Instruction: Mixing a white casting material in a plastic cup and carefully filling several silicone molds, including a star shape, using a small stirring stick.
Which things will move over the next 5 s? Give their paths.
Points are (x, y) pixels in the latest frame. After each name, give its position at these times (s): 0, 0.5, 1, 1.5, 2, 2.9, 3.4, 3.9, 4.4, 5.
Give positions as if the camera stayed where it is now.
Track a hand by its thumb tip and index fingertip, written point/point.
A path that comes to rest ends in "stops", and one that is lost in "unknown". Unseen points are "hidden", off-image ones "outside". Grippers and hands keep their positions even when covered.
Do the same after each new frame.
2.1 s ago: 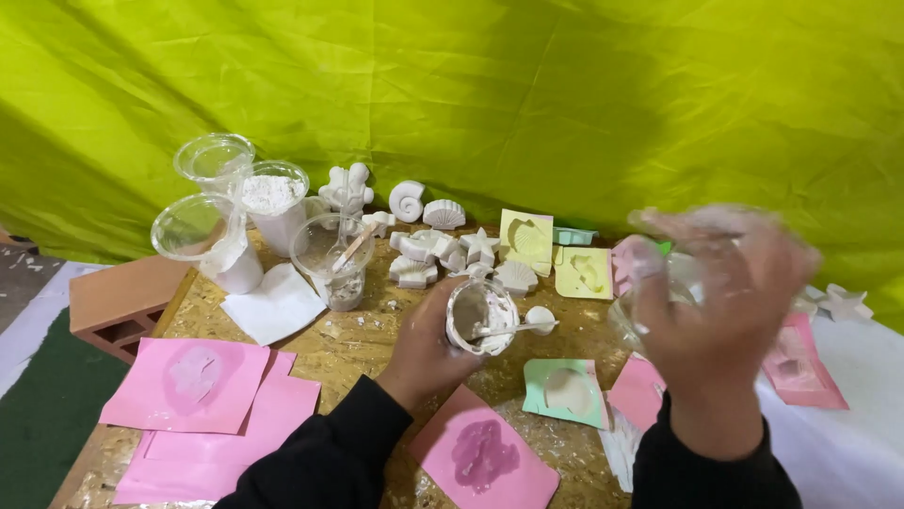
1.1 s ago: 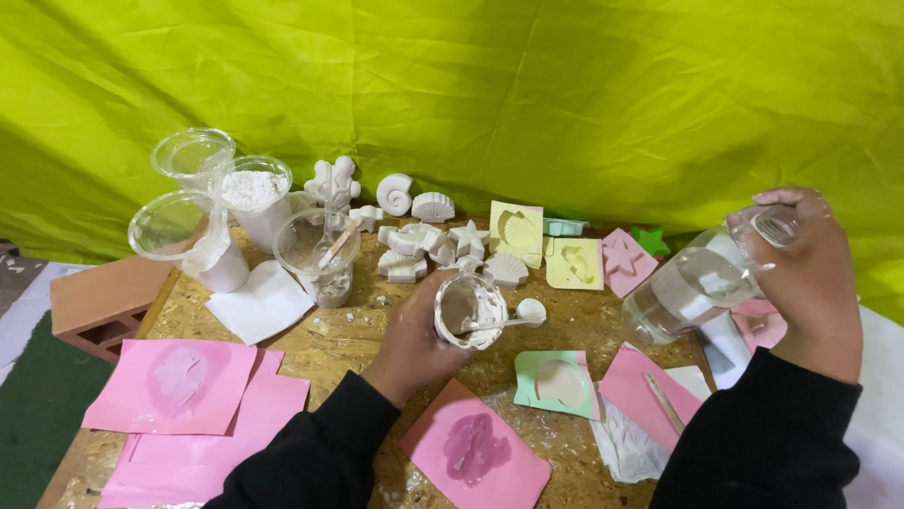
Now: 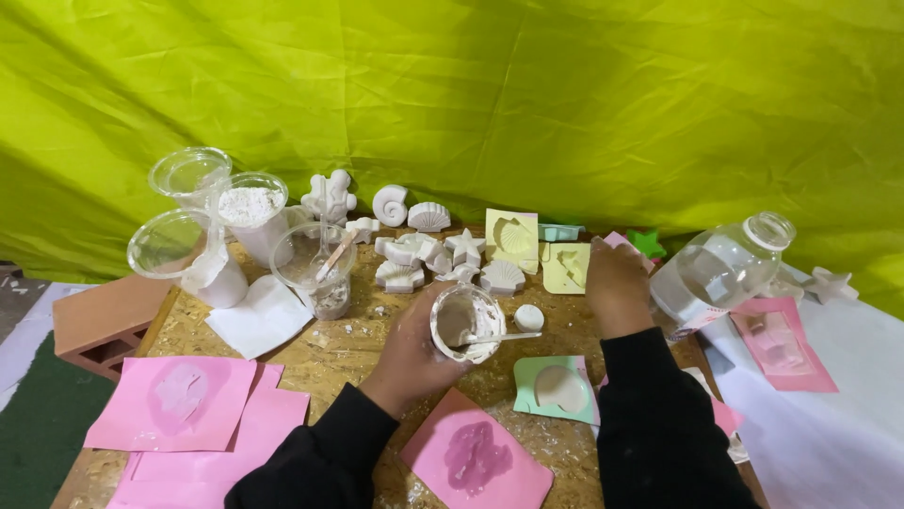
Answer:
plastic mixing cup of white plaster: (466, 324) (459, 314) (424, 290) (387, 272) (447, 309) (465, 341) (469, 342) (469, 344) (468, 340) (467, 336)
small clear plastic spoon: (500, 338) (490, 328) (445, 301) (415, 275) (481, 337) (484, 342) (486, 345) (484, 352) (480, 352) (487, 339)
pink silicone star mold: (623, 249) (612, 228) (610, 201) (475, 359) (462, 384) (456, 399) stops
left hand: (485, 353)/(466, 285) (473, 346)/(455, 280) (456, 311)/(418, 255) (435, 284)/(380, 238) (468, 339)/(460, 280) (472, 347)/(477, 312) (482, 354)/(482, 312) (477, 351)/(481, 310) (479, 348)/(481, 312) (475, 330)/(472, 302)
right hand: (605, 276)/(601, 250) (613, 251)/(605, 228) (609, 213)/(608, 164) (495, 353)/(483, 336) (474, 368)/(492, 347) (503, 367)/(506, 354) (511, 359)/(501, 347) (515, 372)/(498, 362) (508, 384)/(482, 373) (518, 364)/(528, 350)

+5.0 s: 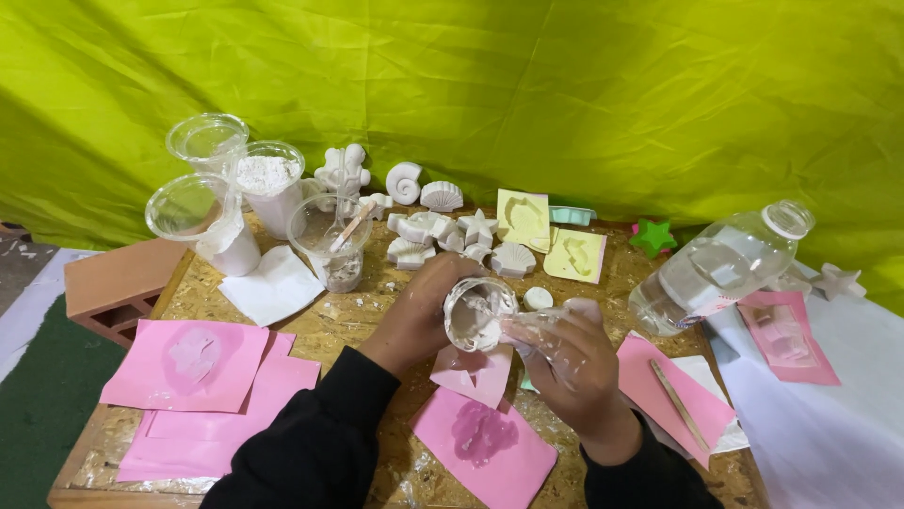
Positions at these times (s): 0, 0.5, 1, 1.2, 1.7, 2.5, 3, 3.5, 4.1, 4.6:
left hand: (488, 309)/(487, 280) (488, 321)/(482, 278) (488, 313)/(488, 273) (484, 321)/(478, 272) (457, 312)/(480, 268) (493, 332)/(491, 269) (488, 328)/(497, 287) (467, 320)/(491, 281) (483, 341)/(490, 280) (477, 333)/(489, 280)
right hand: (529, 345)/(540, 331) (509, 367)/(496, 347) (502, 365)/(485, 343) (513, 367)/(490, 350) (528, 319)/(522, 312) (522, 351)/(511, 340) (535, 349)/(519, 340) (525, 317)/(518, 311) (519, 359)/(512, 348) (525, 341)/(524, 330)

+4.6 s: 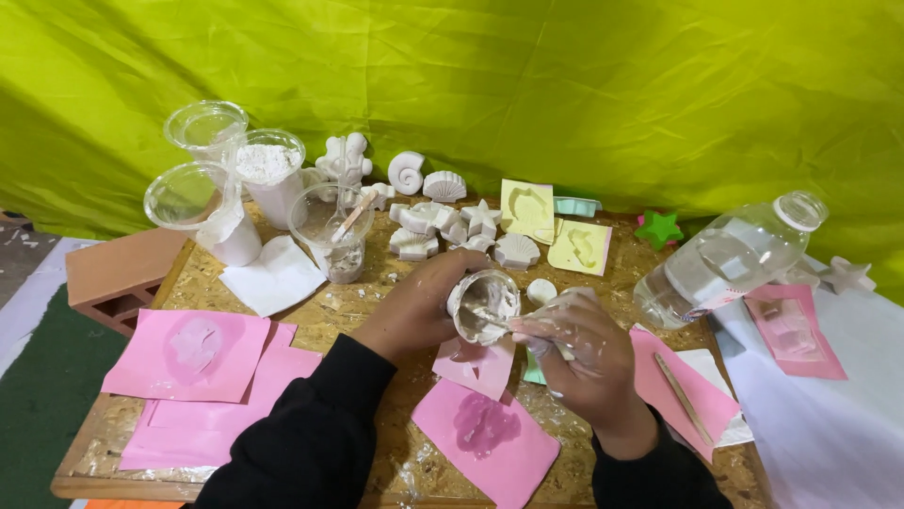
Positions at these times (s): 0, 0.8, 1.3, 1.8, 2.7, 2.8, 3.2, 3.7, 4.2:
plastic mixing cup of white plaster: (483, 307) (487, 320) (496, 294) (490, 296) (479, 308) (479, 314) (483, 314) stops
small clear plastic spoon: (500, 321) (506, 330) (537, 291) (533, 290) (479, 319) (483, 331) (495, 332) (509, 305) (489, 326)
left hand: (480, 324)/(492, 270) (493, 324)/(501, 284) (474, 304)/(487, 267) (493, 333)/(498, 272) (495, 337)/(494, 280) (491, 336)/(494, 284) (493, 341)/(497, 290) (478, 306)/(489, 276) (491, 327)/(496, 282)
right hand: (528, 333)/(528, 321) (527, 348)/(515, 332) (540, 285)/(530, 285) (581, 283)/(576, 274) (511, 371)/(486, 359) (516, 376)/(492, 363) (540, 376)/(505, 359) (527, 313)/(518, 303) (517, 346)/(507, 334)

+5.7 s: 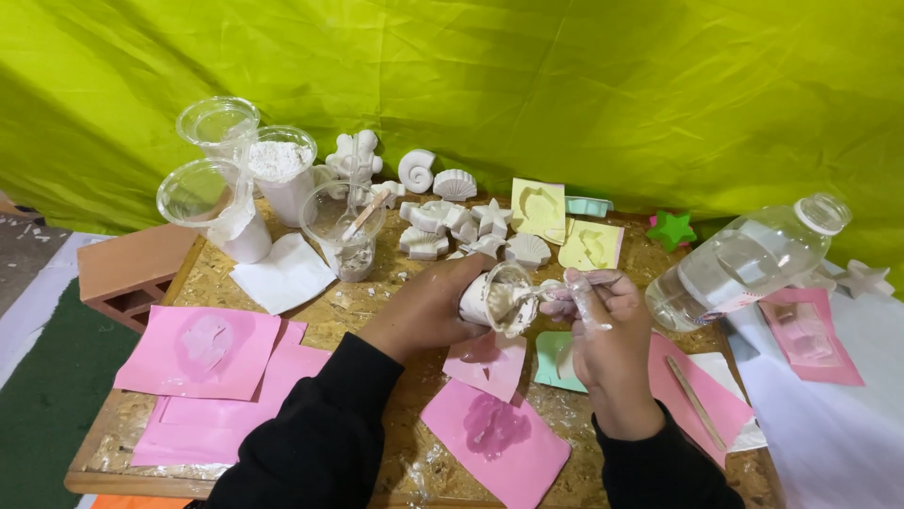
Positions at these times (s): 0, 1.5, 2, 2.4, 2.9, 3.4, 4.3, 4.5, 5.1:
plastic mixing cup of white plaster: (499, 298) (462, 270) (465, 275) (459, 259) (449, 249) (451, 249) (464, 268) (464, 269) (493, 316)
small clear plastic spoon: (540, 293) (528, 319) (528, 320) (516, 337) (510, 342) (508, 343) (508, 345) (533, 323) (505, 340)
left hand: (481, 332)/(494, 275) (468, 317)/(470, 268) (467, 322)/(466, 279) (476, 303)/(473, 250) (476, 286)/(469, 241) (476, 287)/(471, 241) (479, 289)/(478, 242) (482, 297)/(480, 242) (505, 309)/(503, 289)
right hand: (572, 271)/(585, 277) (557, 294)/(570, 293) (550, 306)/(565, 297) (527, 335)/(532, 322) (524, 348)/(528, 325) (524, 352)/(509, 338) (517, 348)/(513, 339) (561, 328)/(562, 314) (509, 369)/(519, 374)

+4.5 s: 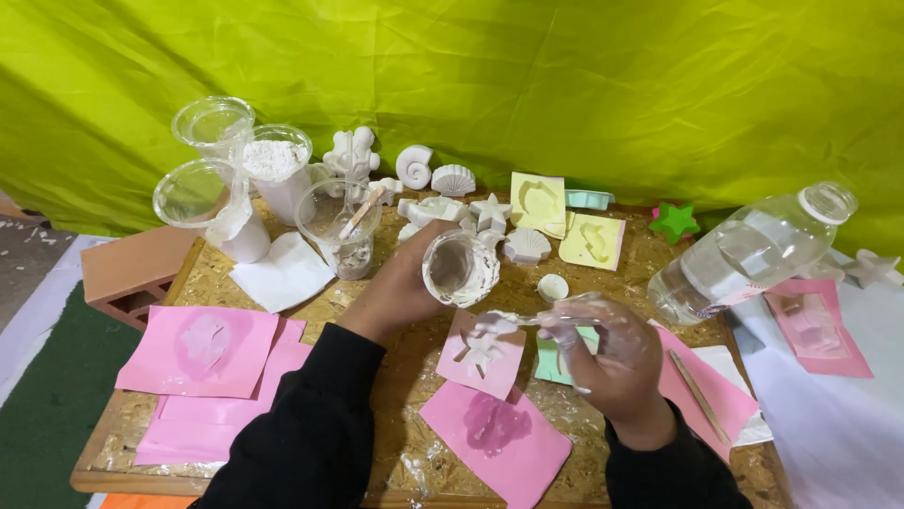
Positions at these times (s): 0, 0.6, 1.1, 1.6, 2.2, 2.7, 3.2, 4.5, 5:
plastic mixing cup of white plaster: (459, 267) (488, 315) (486, 314) (482, 301) (478, 284) (462, 253) (446, 230) (456, 239) (458, 242)
small clear plastic spoon: (528, 321) (499, 339) (501, 345) (512, 303) (525, 288) (535, 284) (534, 306) (504, 338) (504, 337)
left hand: (477, 295)/(475, 240) (500, 307)/(498, 287) (493, 298)/(492, 282) (476, 282)/(476, 264) (450, 298)/(475, 248) (450, 292)/(455, 231) (450, 269)/(434, 215) (448, 271)/(442, 216) (453, 277)/(441, 215)
right hand: (557, 325)/(557, 311) (504, 368)/(514, 373) (511, 372)/(525, 374) (524, 317)/(533, 313) (555, 276)/(565, 282) (583, 267)/(594, 270) (576, 276)/(586, 262) (522, 334)/(524, 318) (526, 341)/(526, 316)

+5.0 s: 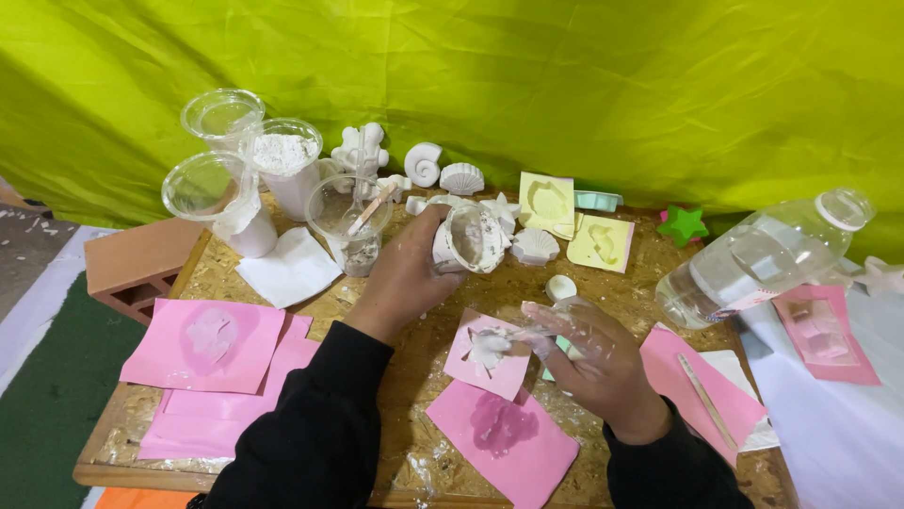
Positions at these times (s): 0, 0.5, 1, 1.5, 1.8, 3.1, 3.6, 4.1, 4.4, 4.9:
plastic mixing cup of white plaster: (468, 240) (468, 241) (468, 240) (468, 247) (470, 254) (506, 314) (497, 312) stops
small clear plastic spoon: (514, 336) (515, 338) (516, 337) (517, 337) (509, 345) (538, 332) (533, 320) (523, 339) stops
left hand: (462, 276)/(451, 213) (460, 275)/(452, 212) (457, 276)/(452, 211) (445, 271)/(456, 221) (461, 260)/(466, 224) (507, 298)/(507, 277) (505, 299)/(493, 262) (502, 303)/(494, 260) (494, 298)/(496, 261) (496, 284)/(493, 261)
right hand: (535, 342)/(537, 316) (533, 341)/(537, 317) (531, 341)/(533, 317) (544, 342)/(542, 319) (532, 346)/(525, 318) (548, 359)/(537, 349) (547, 358)/(565, 345) (534, 371)/(517, 362) (561, 375)/(529, 359) (535, 360)/(523, 346)

